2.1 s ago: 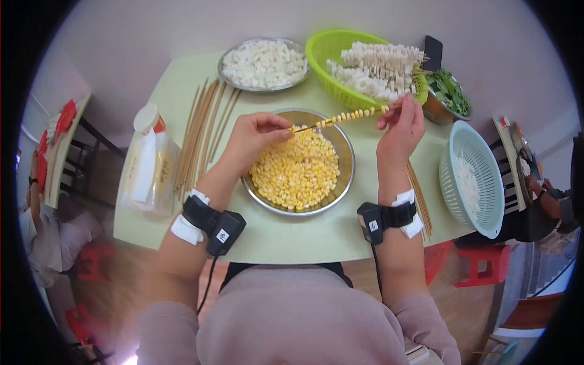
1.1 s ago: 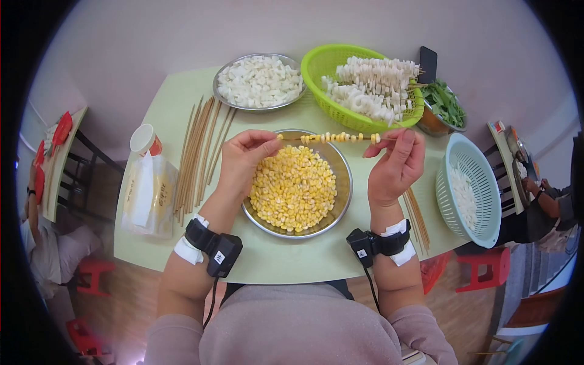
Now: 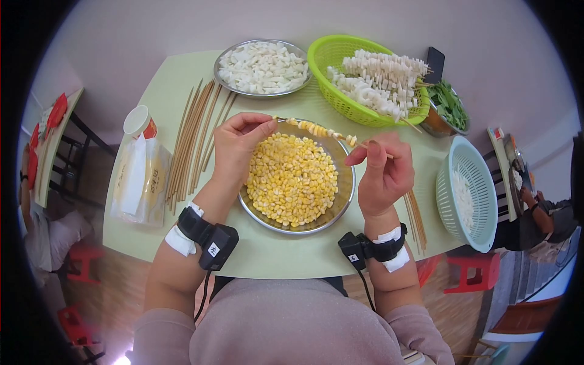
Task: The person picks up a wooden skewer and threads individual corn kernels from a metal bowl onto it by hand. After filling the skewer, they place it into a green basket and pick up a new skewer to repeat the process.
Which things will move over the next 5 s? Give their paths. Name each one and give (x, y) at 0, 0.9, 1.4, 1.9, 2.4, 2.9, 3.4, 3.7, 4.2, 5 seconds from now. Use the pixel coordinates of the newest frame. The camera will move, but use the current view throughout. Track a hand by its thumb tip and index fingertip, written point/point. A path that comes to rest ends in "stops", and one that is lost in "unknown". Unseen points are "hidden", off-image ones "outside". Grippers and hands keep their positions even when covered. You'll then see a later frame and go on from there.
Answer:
wooden skewer with corn kernels: (328, 133) (299, 132) (306, 136) (338, 114) (349, 119) (352, 122) (357, 123) (347, 126) (345, 125) (341, 130)
corn kernel: (276, 119) (256, 106) (264, 110) hidden hidden hidden hidden hidden hidden hidden
corn kernel: hidden hidden hidden hidden hidden hidden (297, 147) (279, 126) (282, 124) (275, 118)
left hand: (273, 125)/(270, 118) (256, 114)/(251, 105) (261, 119)/(259, 110) (281, 133)/(280, 124) (302, 207)/(311, 197) (296, 184)/(301, 182) (293, 156)/(295, 148) (273, 130)/(270, 118) (275, 128)/(270, 116) (266, 120)/(260, 113)
right hand: (370, 145)/(368, 145) (341, 160)/(343, 155) (344, 157)/(345, 149) (393, 125)/(382, 123) (418, 120)/(396, 125) (415, 120)/(397, 125) (416, 120)/(401, 125) (412, 119)/(394, 126) (414, 121)/(394, 128) (402, 136)/(384, 137)

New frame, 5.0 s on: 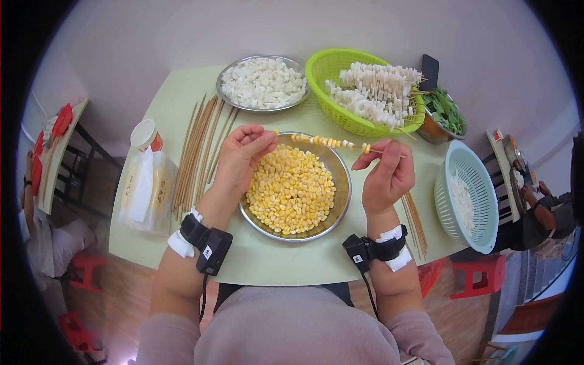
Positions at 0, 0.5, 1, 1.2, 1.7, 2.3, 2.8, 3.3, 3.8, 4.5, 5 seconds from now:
wooden skewer with corn kernels: (336, 143) (338, 144) (332, 151) (323, 152) (320, 153) (313, 146) (351, 128) (346, 131) (349, 131) (346, 135) (329, 135)
left hand: (267, 135)/(261, 128) (267, 135)/(261, 129) (268, 135)/(262, 129) (268, 135)/(262, 129) (270, 136)/(261, 131) (272, 138)/(263, 132) (284, 150)/(282, 145) (292, 175)/(292, 171) (286, 151)/(281, 150) (264, 131)/(265, 127) (262, 132)/(264, 127)
right hand: (394, 146)/(377, 147) (394, 152)/(378, 151) (368, 161)/(367, 158) (352, 167)/(354, 164) (341, 170)/(347, 166) (344, 162)/(343, 161) (414, 129)/(397, 136) (406, 128)/(393, 135) (405, 128)/(394, 129) (408, 129)/(395, 136) (400, 133)/(381, 138)

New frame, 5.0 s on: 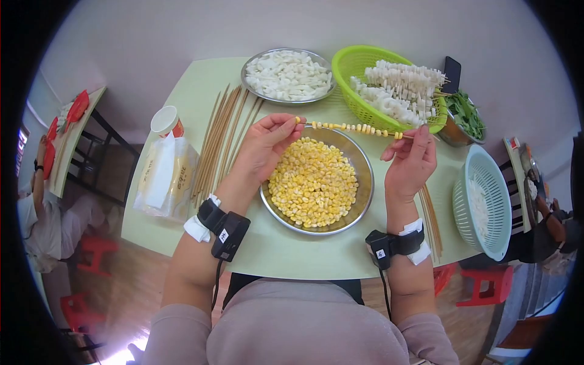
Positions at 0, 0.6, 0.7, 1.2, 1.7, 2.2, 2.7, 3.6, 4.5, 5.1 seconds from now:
wooden skewer with corn kernels: (358, 129) (357, 128) (355, 130) (346, 129) (354, 125) (369, 124) (366, 126) (361, 130) (358, 131) (356, 131)
left hand: (289, 122)/(292, 117) (291, 123)/(291, 116) (291, 123)/(292, 115) (290, 121)/(289, 114) (293, 121)/(292, 114) (298, 161)/(302, 153) (298, 163)/(299, 157) (301, 137)/(298, 133) stops
right hand: (426, 130)/(408, 135) (421, 134)/(404, 138) (415, 140)/(400, 141) (397, 141)/(387, 140) (411, 132)/(396, 134) (430, 126)/(414, 132) (427, 125)/(410, 132) (426, 126)/(408, 132) unknown

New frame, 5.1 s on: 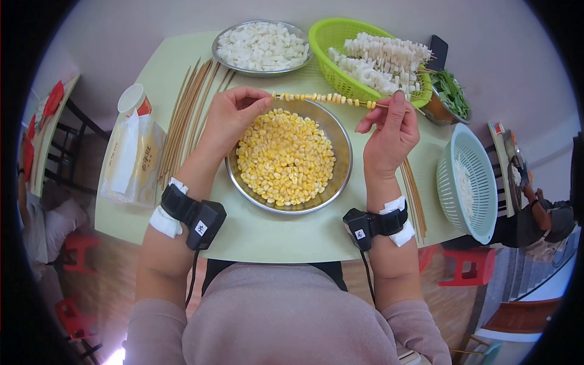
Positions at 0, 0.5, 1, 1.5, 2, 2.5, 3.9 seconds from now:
left hand: (271, 102)/(269, 100) (263, 94)/(263, 92) (266, 94)/(267, 91) (269, 103)/(271, 102) (275, 135)/(275, 129) (275, 134)/(273, 128) unknown
right hand: (401, 98)/(382, 104) (387, 96)/(369, 101) (394, 94)/(375, 100) stops

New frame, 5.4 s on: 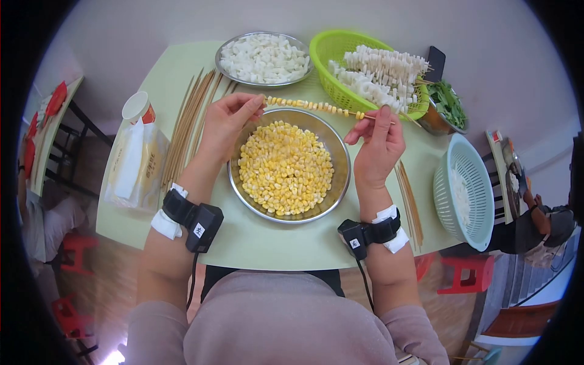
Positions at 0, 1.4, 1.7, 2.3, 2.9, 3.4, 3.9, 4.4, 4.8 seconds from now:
wooden skewer with corn kernels: (319, 107) (325, 109) (319, 109) (312, 110) (317, 108) (322, 108) (330, 109) (362, 85) (386, 69)
left hand: (261, 101)/(262, 100) (255, 107)/(256, 103) (254, 106)/(255, 102) (255, 105)/(258, 102) (252, 95)/(261, 96) (272, 139)/(277, 130) (276, 142)/(281, 137) (276, 139)/(280, 135) (271, 139)/(276, 136)
right hand: (387, 112)/(369, 117) (379, 108)/(362, 117) (376, 107)/(361, 116) (375, 107)/(360, 120) (380, 108)/(364, 118) (384, 109)/(369, 118) (384, 109)/(368, 118) (413, 108)/(397, 108) (427, 100)/(415, 97)

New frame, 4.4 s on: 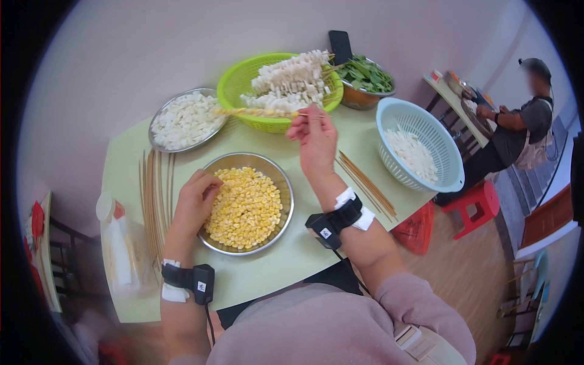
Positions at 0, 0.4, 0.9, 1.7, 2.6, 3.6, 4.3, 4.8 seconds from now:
wooden skewer with corn kernels: (260, 112) (273, 89) (258, 110) hidden hidden hidden hidden hidden
bare wooden skewer: hidden hidden hidden hidden (370, 157) (260, 178) (221, 144) (231, 150)
left hand: (216, 190)/(218, 186) (214, 191)/(216, 187) (212, 188)/(213, 180) (213, 188)/(216, 179) (210, 184)/(212, 180) (213, 185)/(213, 176) (203, 176)/(205, 170) (203, 176)/(202, 170)
right hand: (313, 108)/(300, 115) (319, 95)/(309, 97) (270, 109)/(271, 107) (395, 204)/(397, 200) (403, 197)/(403, 194) (271, 134)/(270, 137) (212, 145)/(216, 149) (221, 153)/(222, 154)

